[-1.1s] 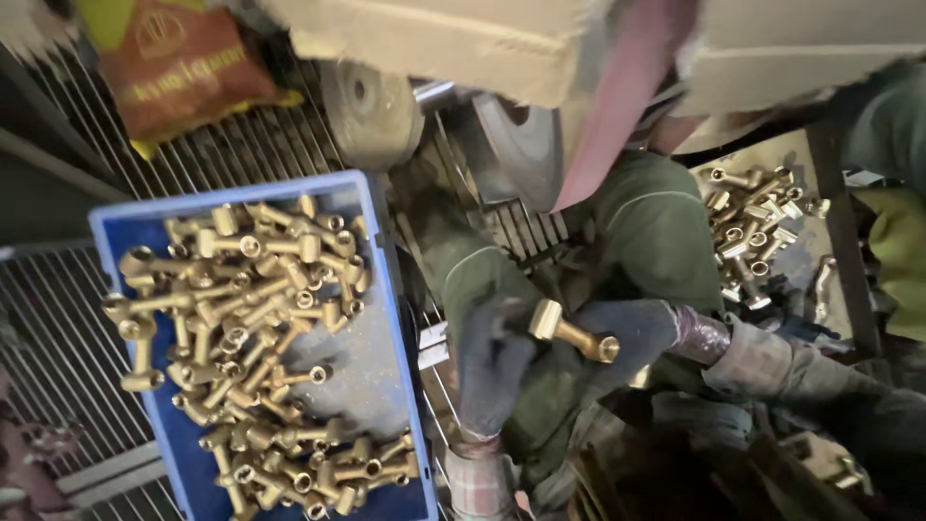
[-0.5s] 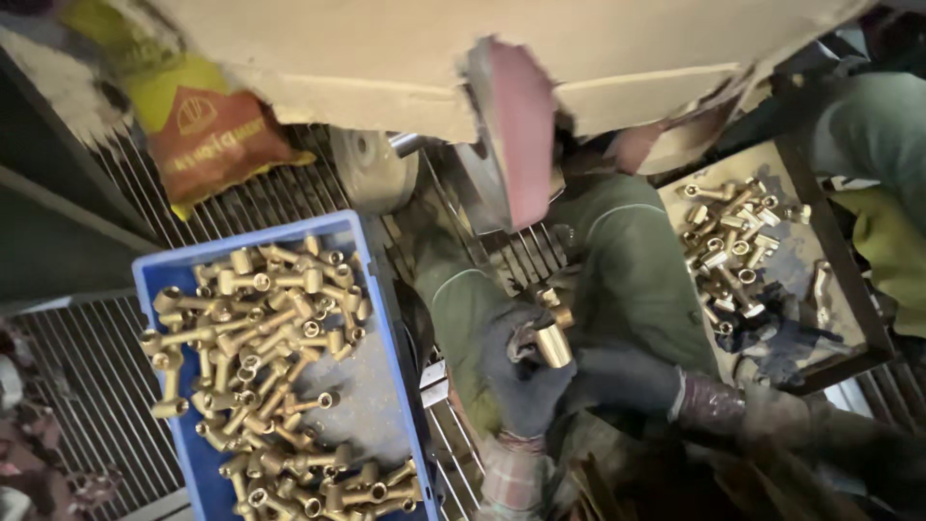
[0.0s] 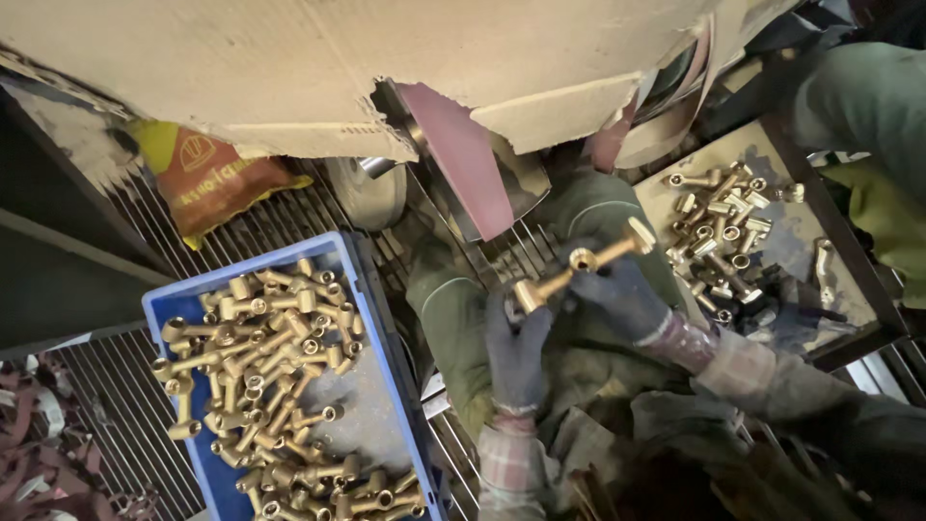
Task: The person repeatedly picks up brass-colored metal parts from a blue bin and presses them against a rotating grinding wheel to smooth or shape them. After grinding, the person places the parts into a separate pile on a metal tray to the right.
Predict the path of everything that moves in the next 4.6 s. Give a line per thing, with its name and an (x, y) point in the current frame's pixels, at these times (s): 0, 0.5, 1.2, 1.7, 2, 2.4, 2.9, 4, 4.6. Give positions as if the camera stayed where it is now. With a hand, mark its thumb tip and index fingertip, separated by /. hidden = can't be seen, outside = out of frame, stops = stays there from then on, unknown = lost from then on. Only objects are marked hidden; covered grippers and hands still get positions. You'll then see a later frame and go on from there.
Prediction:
long brass fitting with T-shaped ends: (583, 260) (526, 185) (540, 196) (594, 276) (597, 279) (561, 224) (540, 199) (547, 199) (577, 227)
left hand: (542, 310)/(531, 288) (510, 235)/(517, 246) (511, 234)/(516, 240) (558, 317)/(541, 304) (543, 315)/(554, 327) (524, 269)/(525, 256) (510, 234)/(513, 244) (518, 243)/(521, 250) (545, 271)/(526, 251)
right hand: (577, 280)/(564, 273) (509, 194)/(506, 180) (519, 203)/(514, 205) (595, 266)/(577, 271) (605, 290)/(583, 273) (545, 239)/(542, 243) (517, 207)/(516, 214) (530, 214)/(532, 222) (569, 245)/(555, 222)

